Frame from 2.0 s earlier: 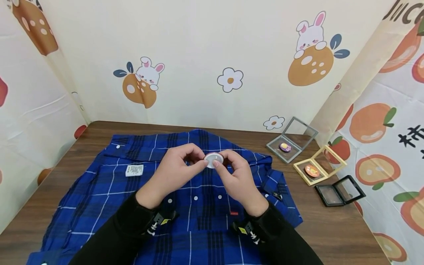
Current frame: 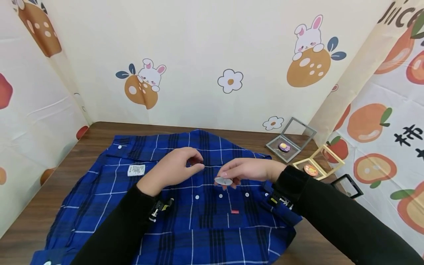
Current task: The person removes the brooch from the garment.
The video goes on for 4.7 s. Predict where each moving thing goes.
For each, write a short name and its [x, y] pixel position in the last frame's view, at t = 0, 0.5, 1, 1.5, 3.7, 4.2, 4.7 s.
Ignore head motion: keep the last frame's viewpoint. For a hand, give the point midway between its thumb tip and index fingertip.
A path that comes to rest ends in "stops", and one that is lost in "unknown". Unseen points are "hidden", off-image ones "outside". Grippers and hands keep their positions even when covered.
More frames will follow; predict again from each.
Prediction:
round badge brooch: [224, 181] [232, 170] [259, 167] [317, 165] hidden [325, 191] [324, 191]
left hand: [204, 165] [193, 169] [193, 172] stops
right hand: [219, 180] [228, 174] [257, 169] [312, 166] [329, 195] [328, 188] [326, 190]

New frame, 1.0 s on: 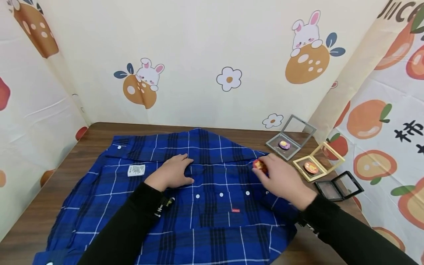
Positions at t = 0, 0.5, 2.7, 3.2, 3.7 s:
round badge brooch: [259, 166] [317, 163] hidden [325, 188] [324, 188]
right hand: [257, 167] [312, 163] [329, 192] [328, 185] [327, 187]

